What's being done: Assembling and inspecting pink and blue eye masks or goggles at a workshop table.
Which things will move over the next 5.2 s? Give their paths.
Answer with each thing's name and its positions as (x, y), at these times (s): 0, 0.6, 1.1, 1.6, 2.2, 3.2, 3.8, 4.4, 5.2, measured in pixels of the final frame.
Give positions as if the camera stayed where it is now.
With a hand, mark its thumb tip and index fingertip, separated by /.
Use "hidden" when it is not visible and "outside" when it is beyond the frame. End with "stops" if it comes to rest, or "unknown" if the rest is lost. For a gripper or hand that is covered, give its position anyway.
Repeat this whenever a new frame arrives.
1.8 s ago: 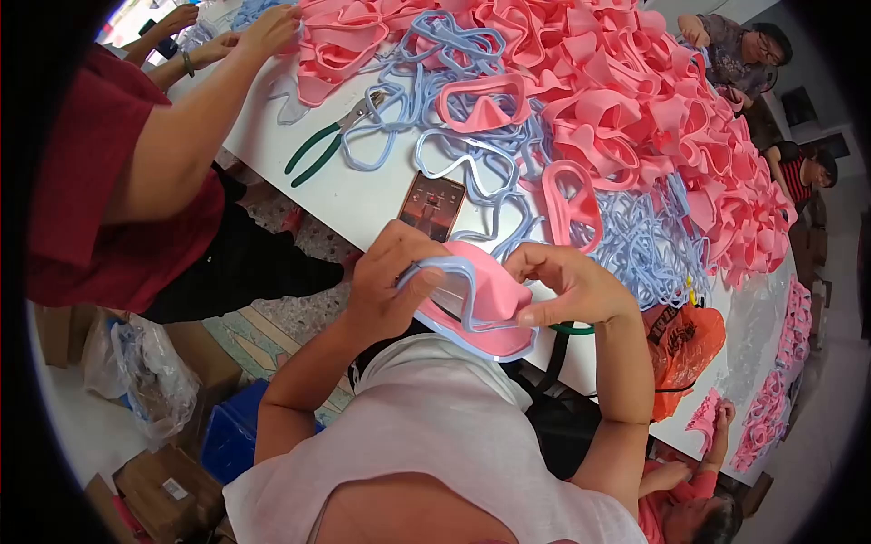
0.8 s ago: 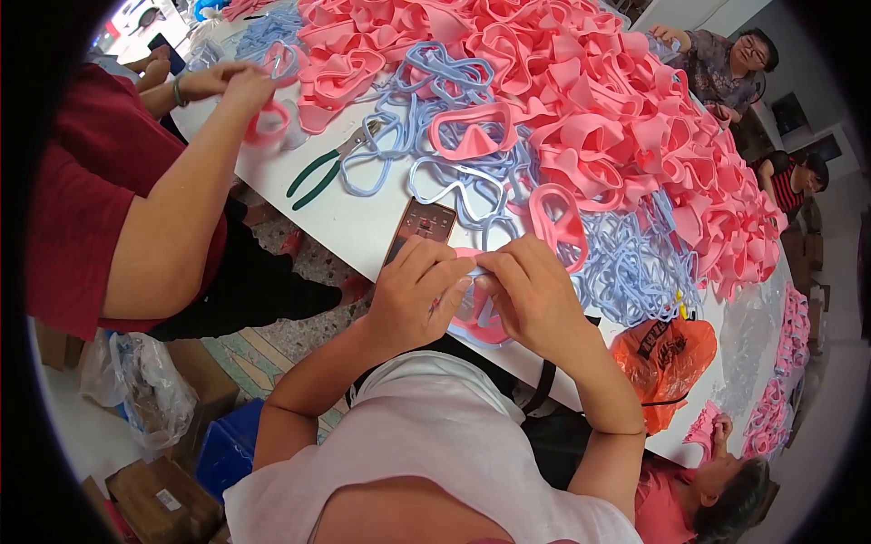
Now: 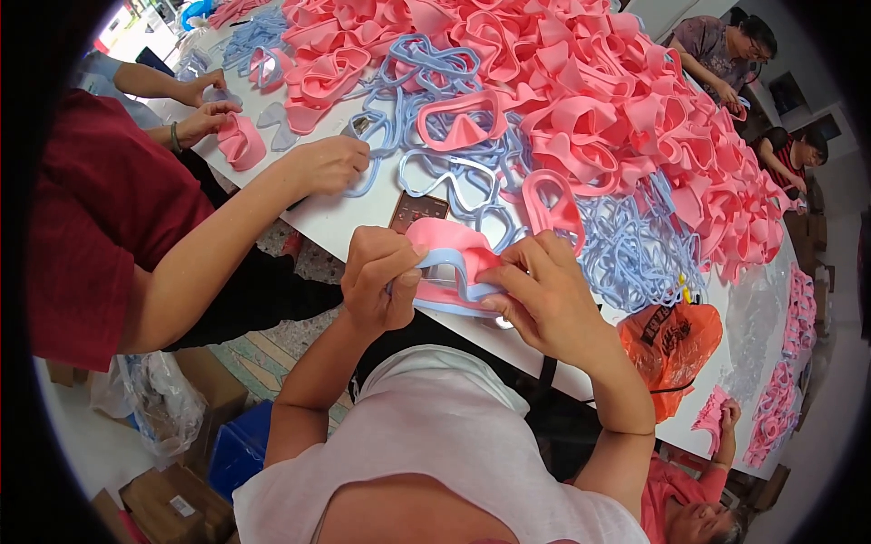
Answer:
pink diving mask with light blue frame: (452, 272) (480, 267) (485, 258) (483, 253) (492, 239) (443, 229) (445, 249) (455, 253) (487, 265)
left hand: (422, 264)/(420, 248) (470, 287)/(480, 254) (474, 282)/(478, 259) (470, 268)/(474, 250) (492, 275)/(495, 252) (431, 236)/(425, 224) (436, 266)/(435, 249) (452, 270)/(449, 253) (492, 274)/(482, 254)
right hand: (487, 303)/(489, 279) (508, 293)/(507, 274) (502, 287)/(498, 262) (513, 270)/(506, 249) (531, 259)/(528, 244) (556, 330)/(556, 312) (513, 290)/(520, 256) (495, 280)/(501, 261) (505, 282)/(513, 267)

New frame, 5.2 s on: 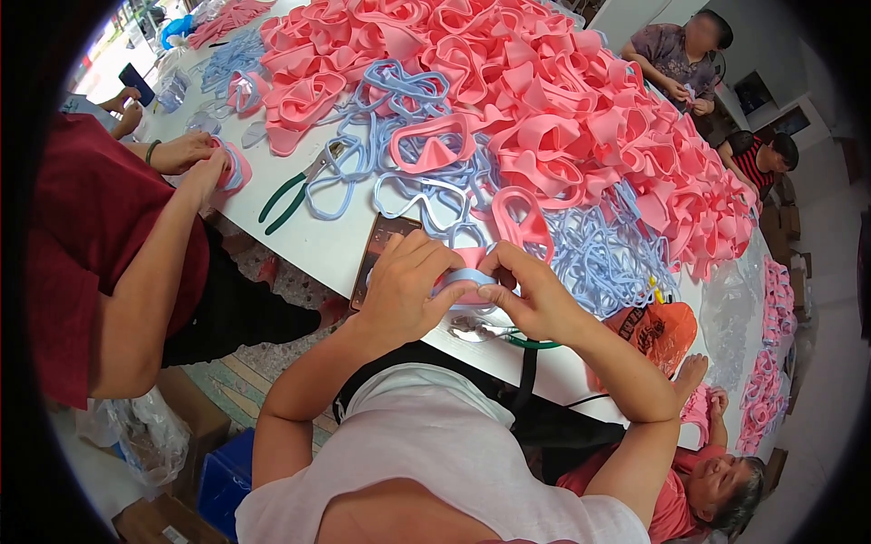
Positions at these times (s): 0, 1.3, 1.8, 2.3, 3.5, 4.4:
pink diving mask with light blue frame: (463, 277) (466, 248) (456, 271) (455, 272) (464, 219) (471, 207)
left hand: (468, 286)/(458, 267) (439, 243)/(426, 228) (448, 243)/(459, 223) (446, 239)/(448, 229) (383, 186)/(394, 179) (477, 248)/(477, 219)
right hand: (480, 293)/(487, 278) (489, 253)/(503, 228) (468, 252)/(471, 226) (470, 246)/(470, 229) (517, 244)/(505, 231) (527, 242)/(532, 222)

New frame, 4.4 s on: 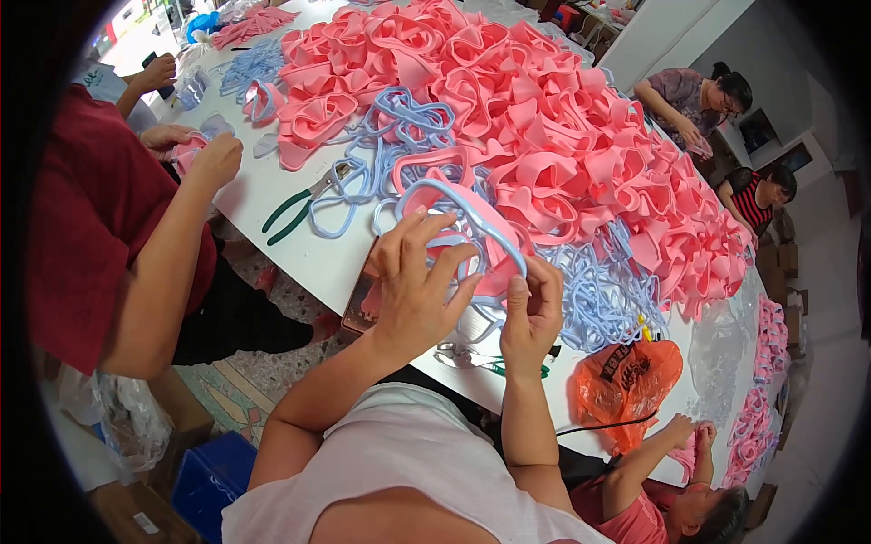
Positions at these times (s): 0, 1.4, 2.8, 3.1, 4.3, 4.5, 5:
pink diving mask with light blue frame: (463, 239) (476, 235) (484, 222) (484, 224) (468, 224) (493, 225) (496, 231)
left hand: (466, 278)/(468, 250) (491, 289)/(495, 282) (475, 271)/(477, 258) (468, 265)/(474, 257) (466, 294)/(484, 286) (444, 296)/(455, 276) (459, 233)/(464, 216)
right hand: (514, 276)/(520, 257) (518, 283)/(527, 265) (522, 281)/(534, 264) (509, 292)/(529, 273) (520, 279)/(528, 263) (542, 275)/(544, 260) (548, 274)/(549, 261)

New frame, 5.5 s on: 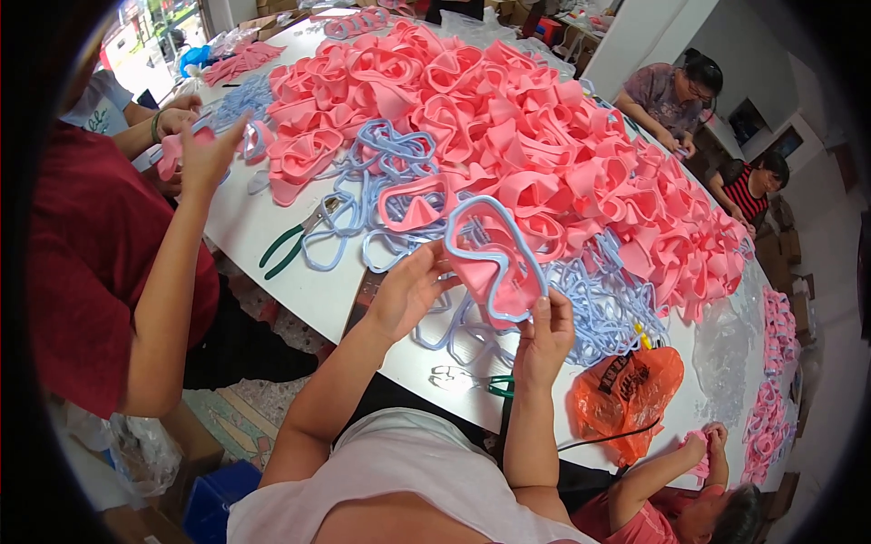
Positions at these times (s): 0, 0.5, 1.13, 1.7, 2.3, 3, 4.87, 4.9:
pink diving mask with light blue frame: (495, 261) (487, 268) (430, 355) (418, 444) (421, 439) (409, 437) (395, 380) (396, 378)
yellow-handled screwdriver: (642, 336) (642, 336) (642, 336) (642, 336) (645, 325) hidden (458, 371) (459, 372)
left hand: (430, 250)/(456, 236) (416, 227)/(447, 225) (355, 329)/(391, 312) (408, 444)/(439, 421) (409, 440)/(438, 413) (397, 435)/(426, 410) (327, 354)/(374, 337) (330, 359)/(359, 332)
right hand: (541, 296)/(538, 288) (540, 304)/(542, 294) (488, 354)/(482, 340) (584, 342)/(593, 321) (647, 331)/(652, 333) (644, 315)/(652, 314) (424, 418)/(460, 358) (421, 417)/(460, 361)

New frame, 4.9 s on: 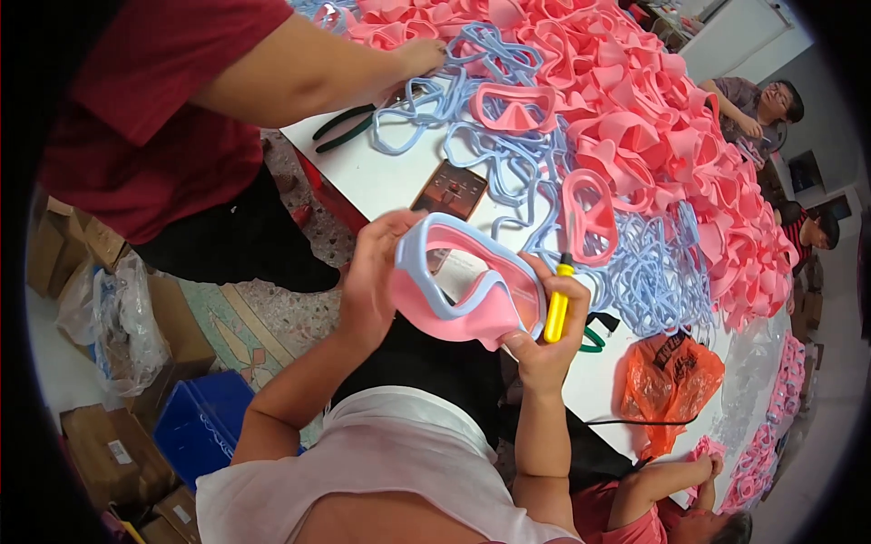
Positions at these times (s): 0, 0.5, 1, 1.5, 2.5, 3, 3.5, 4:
pink diving mask with light blue frame: (467, 282) (443, 311) (434, 316) (439, 297) (410, 341) (413, 358) (424, 373) (433, 380)
yellow-handled screwdriver: (561, 283) (530, 330) (532, 318) (492, 323) (488, 300) (473, 375) (488, 397) (499, 413)
left hand: (388, 238)/(426, 221) (425, 364)/(415, 236) (432, 347)/(386, 265) (455, 337)/(371, 286) (398, 366)/(415, 299) (402, 377)/(421, 326) (416, 391)/(429, 348) (437, 414)/(445, 368)
right hand: (491, 337)/(548, 279) (450, 359)/(511, 326) (459, 351)/(516, 309) (464, 334)/(491, 287) (456, 337)/(460, 302) (467, 386)/(465, 387) (430, 392)/(447, 391) (427, 404)/(446, 413)

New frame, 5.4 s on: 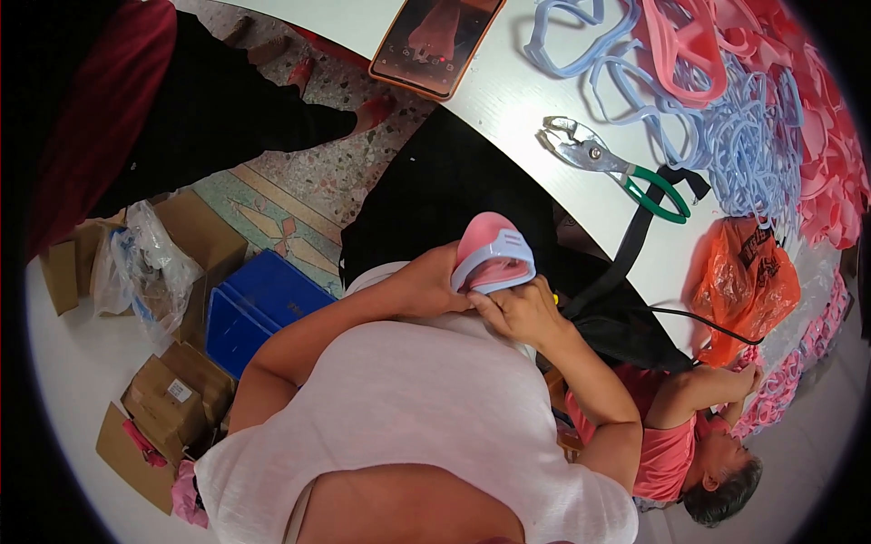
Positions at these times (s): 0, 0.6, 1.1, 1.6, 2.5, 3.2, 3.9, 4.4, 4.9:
pink diving mask with light blue frame: (491, 258) (497, 251) (507, 255) (499, 249) (490, 272) (487, 289) (452, 208) (461, 159) (522, 195)
yellow-handled screwdriver: (553, 298) (572, 310) hidden hidden hidden hidden (680, 277) (674, 250) (716, 257)
left hand: (478, 306)/(491, 263) (483, 301)/(492, 241) (492, 304)/(503, 264) (496, 289)/(498, 247) (482, 297)/(485, 279) (481, 300)/(486, 287) (446, 179)/(479, 166) (449, 83)/(499, 118) (546, 83)/(574, 154)
right hand: (467, 299)/(485, 294) (475, 288)/(507, 293) (484, 295)/(510, 300) (489, 278)/(498, 305) (466, 301)/(470, 309) (463, 324)/(468, 330) (705, 229)/(722, 215) (710, 212)/(728, 216) (555, 233)/(530, 187)

